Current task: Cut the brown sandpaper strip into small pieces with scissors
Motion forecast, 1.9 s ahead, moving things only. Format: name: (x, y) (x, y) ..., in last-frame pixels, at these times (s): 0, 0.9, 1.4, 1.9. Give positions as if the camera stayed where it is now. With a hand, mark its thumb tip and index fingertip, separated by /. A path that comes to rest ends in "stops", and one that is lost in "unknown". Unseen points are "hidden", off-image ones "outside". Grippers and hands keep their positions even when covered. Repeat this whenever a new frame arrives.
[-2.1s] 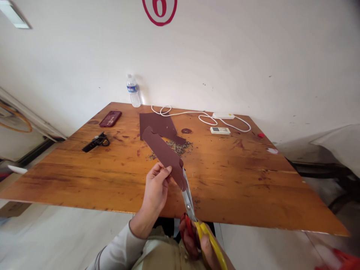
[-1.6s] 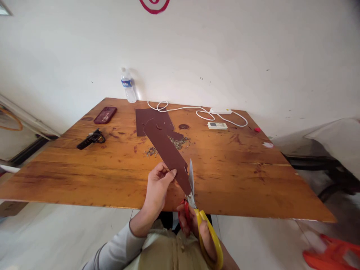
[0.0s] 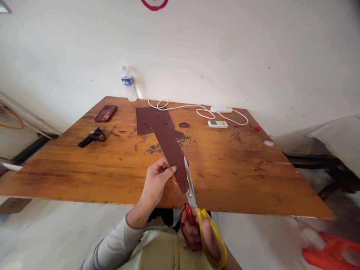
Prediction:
right hand: (198, 214)/(186, 224) (205, 214)/(178, 212) (206, 216)/(177, 212) (205, 216)/(181, 217)

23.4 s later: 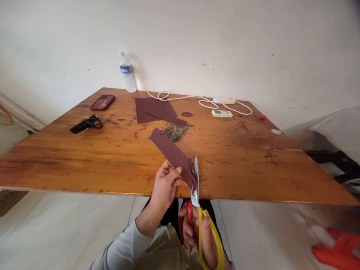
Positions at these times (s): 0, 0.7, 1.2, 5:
right hand: (208, 216)/(185, 218) (205, 213)/(185, 218) (194, 207)/(185, 222) (186, 214)/(181, 209)

